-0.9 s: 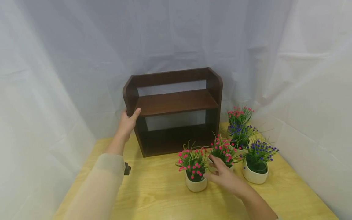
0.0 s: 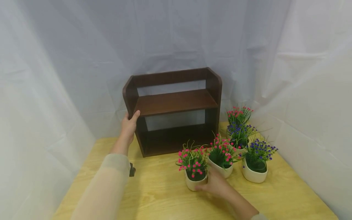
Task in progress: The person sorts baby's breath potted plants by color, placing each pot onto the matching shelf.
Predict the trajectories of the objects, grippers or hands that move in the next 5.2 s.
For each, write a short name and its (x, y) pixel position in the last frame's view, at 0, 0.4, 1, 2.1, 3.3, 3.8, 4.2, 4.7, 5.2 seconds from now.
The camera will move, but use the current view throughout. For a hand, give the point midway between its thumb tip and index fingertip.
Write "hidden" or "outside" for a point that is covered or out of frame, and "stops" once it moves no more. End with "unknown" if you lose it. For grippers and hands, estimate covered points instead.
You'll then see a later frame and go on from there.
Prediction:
pink flowers in white pot: (195, 170) (193, 169) (173, 154) (162, 144) (158, 138) stops
right hand: (192, 173) (190, 173) (168, 157) (160, 146) (155, 140) (155, 138) (155, 138) (159, 137) (165, 137)

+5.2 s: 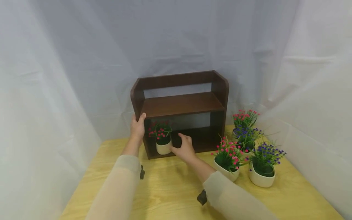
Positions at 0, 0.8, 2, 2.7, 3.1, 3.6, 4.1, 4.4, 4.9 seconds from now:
right hand: (170, 139) (194, 131) (237, 139) (246, 154) (235, 164) (227, 167) (222, 170) (221, 166) (219, 167)

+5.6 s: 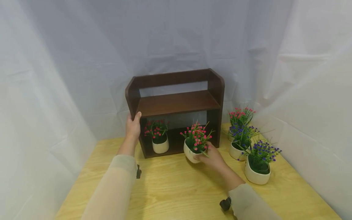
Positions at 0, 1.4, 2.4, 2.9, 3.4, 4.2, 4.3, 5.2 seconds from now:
pink flowers in white pot: (196, 144) (184, 135) stops
right hand: (193, 147) (181, 141) (186, 136) (196, 135) (216, 126) (277, 133) (284, 139) (257, 166)

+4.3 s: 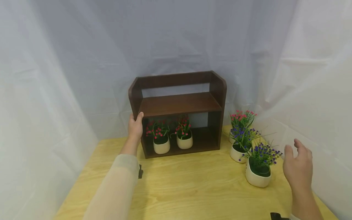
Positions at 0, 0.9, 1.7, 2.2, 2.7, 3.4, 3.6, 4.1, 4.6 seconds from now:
purple flowers in white pot: (260, 165) (260, 165) (263, 154) (243, 131) (214, 115) (182, 100) (178, 98) (165, 96) (158, 93)
right hand: (285, 142) (257, 168) (258, 156) (238, 135) (207, 121) (182, 105) (177, 103) (165, 101) (157, 99)

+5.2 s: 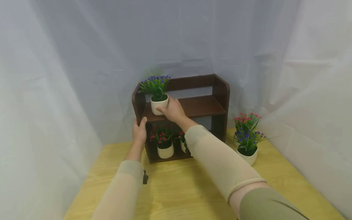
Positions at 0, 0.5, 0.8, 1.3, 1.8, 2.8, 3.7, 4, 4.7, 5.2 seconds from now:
purple flowers in white pot: (248, 147) (248, 147) (248, 147) (248, 147) (248, 147) (248, 147) (249, 148) (248, 147) (250, 146) (254, 137)
right hand: (158, 102) (160, 102) (162, 103) (172, 107) (191, 112) (241, 128) (244, 150) (242, 152) (241, 150) (246, 142)

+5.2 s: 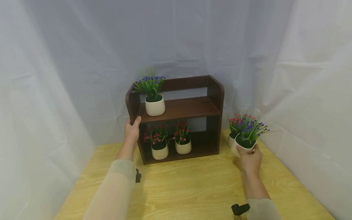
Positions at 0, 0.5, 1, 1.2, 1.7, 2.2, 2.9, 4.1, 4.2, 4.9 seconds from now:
purple flowers in white pot: (246, 138) (242, 128) (221, 118) (211, 115) (199, 110) (196, 101) (194, 96) (192, 92) stops
right hand: (240, 142) (234, 131) (216, 124) (209, 121) (198, 114) (196, 106) (194, 101) (193, 98) (194, 98) (208, 92)

